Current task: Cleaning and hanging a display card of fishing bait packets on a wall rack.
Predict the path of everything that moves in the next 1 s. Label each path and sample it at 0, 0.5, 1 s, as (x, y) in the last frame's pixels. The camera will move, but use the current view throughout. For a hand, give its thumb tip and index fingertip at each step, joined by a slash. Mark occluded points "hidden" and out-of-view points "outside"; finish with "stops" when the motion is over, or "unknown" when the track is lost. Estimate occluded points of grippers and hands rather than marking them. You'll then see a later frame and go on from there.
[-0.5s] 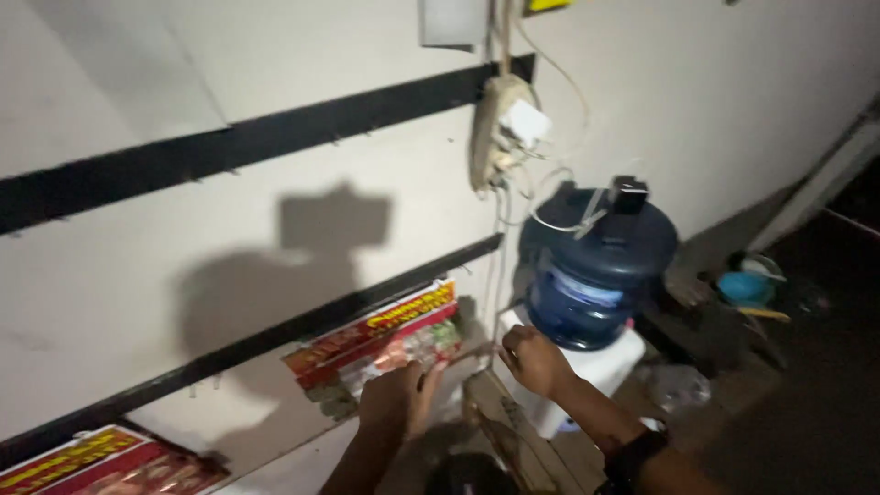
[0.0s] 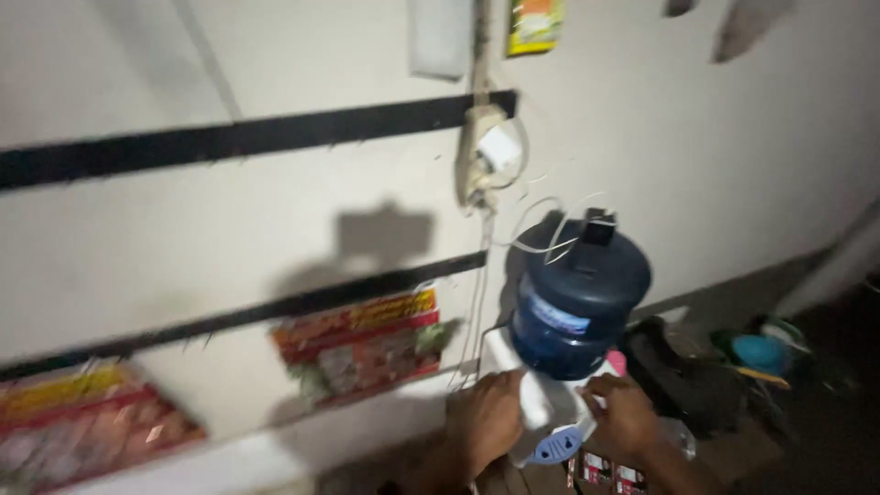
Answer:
left hand: (510, 405)/(515, 378) (396, 428)/(393, 431) (280, 354)/(265, 329)
right hand: (584, 408)/(579, 394) (512, 383)/(510, 376) (380, 328)/(373, 308)

